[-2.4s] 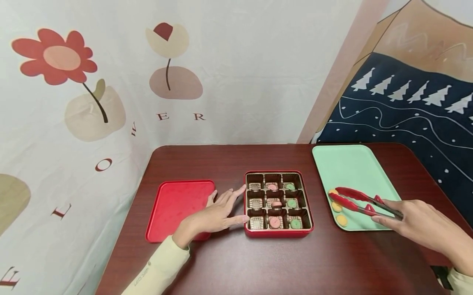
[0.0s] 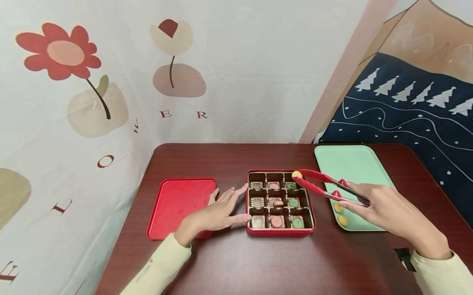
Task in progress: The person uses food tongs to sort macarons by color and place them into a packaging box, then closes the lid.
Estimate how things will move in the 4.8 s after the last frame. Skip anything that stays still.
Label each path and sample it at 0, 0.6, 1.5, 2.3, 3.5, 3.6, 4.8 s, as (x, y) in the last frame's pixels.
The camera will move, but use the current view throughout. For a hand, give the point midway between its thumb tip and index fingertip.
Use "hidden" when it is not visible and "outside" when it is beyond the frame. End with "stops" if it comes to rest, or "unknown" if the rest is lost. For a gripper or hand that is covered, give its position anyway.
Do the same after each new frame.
red food tongs: (332, 188) (318, 186) (300, 186) (291, 186) (288, 188) (289, 189) (306, 192)
yellow macaron: (297, 175) (284, 175) (268, 177) (261, 180) (257, 185) stops
right hand: (337, 196) (323, 194) (306, 193) (297, 193) (294, 194) (294, 194) (311, 199)

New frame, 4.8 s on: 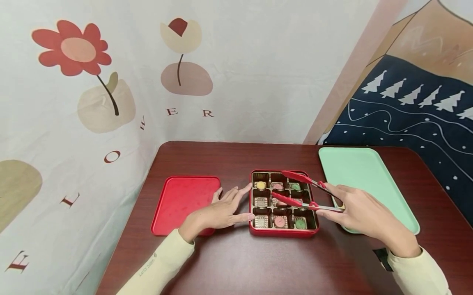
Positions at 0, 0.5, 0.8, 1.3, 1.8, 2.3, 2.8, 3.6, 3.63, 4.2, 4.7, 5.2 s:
red food tongs: (310, 193) (323, 196) (333, 198) (346, 200) (358, 205) (372, 212) (381, 217) (382, 220) (383, 220) (381, 219) (383, 216) (384, 215)
yellow macaron: hidden (341, 208) (341, 208) (341, 208) (341, 208) hidden hidden (341, 208) (342, 208) (343, 205) (344, 202) (343, 198)
right hand: (314, 200) (327, 203) (336, 204) (350, 208) (362, 212) (378, 221) (389, 226) (391, 230) (391, 230) (390, 228) (391, 225) (391, 224)

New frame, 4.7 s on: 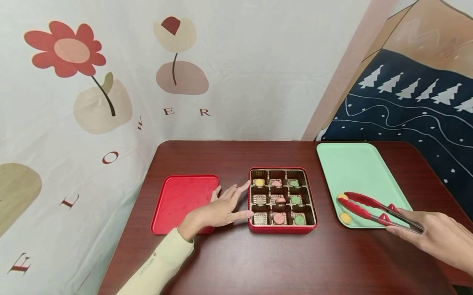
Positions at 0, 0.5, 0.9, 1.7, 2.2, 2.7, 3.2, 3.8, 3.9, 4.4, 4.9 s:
red food tongs: (381, 211) (383, 210) (378, 206) (358, 197) (343, 192) (327, 192) (313, 195) (301, 198) (299, 198) (295, 200) (294, 200)
yellow macaron: (343, 197) (342, 194) (337, 190) (318, 183) (303, 179) (290, 182) (277, 187) (266, 192) (265, 192) (262, 194) (259, 198)
right hand: (390, 219) (390, 218) (387, 215) (366, 208) (349, 200) (333, 200) (319, 202) (307, 206) (305, 205) (300, 207) (300, 207)

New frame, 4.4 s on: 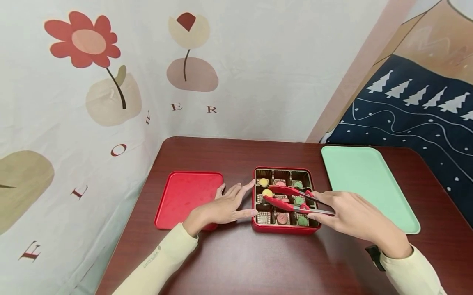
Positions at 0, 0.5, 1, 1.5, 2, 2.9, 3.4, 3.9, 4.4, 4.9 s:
red food tongs: (299, 200) (299, 201) (300, 203) (308, 203) (326, 204) (358, 208) (372, 214) (380, 218) (385, 222) (388, 228)
right hand: (305, 207) (304, 208) (307, 209) (315, 210) (330, 212) (364, 216) (378, 221) (385, 226) (392, 232) (394, 236)

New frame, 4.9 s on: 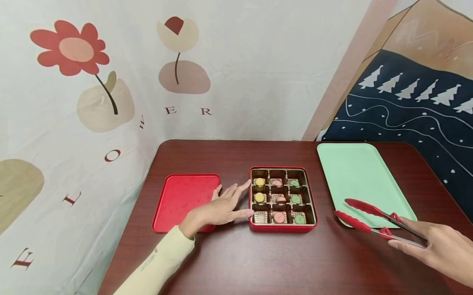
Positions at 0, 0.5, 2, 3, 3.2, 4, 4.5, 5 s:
red food tongs: (384, 223) (384, 225) (382, 230) (385, 231) (385, 232) (387, 238) (395, 235) (396, 228)
right hand: (391, 231) (390, 232) (387, 237) (390, 237) (389, 237) (392, 246) (400, 243) (400, 236)

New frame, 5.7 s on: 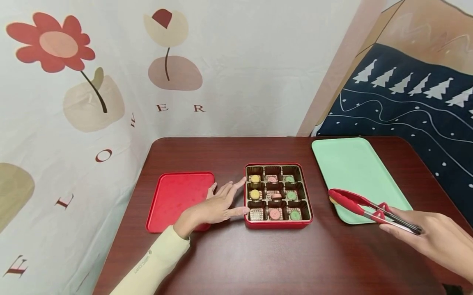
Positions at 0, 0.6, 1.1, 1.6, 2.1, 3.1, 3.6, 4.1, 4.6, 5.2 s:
red food tongs: (375, 211) (351, 205) (338, 202) (316, 206) (304, 207) (290, 213) (289, 215) (291, 217) (300, 215) (331, 196)
yellow macaron: (334, 201) (312, 197) (299, 195) (278, 201) (269, 205) (258, 212) stops
right hand: (381, 220) (357, 214) (343, 211) (320, 213) (309, 215) (293, 219) (292, 221) (296, 223) (305, 219) (331, 203)

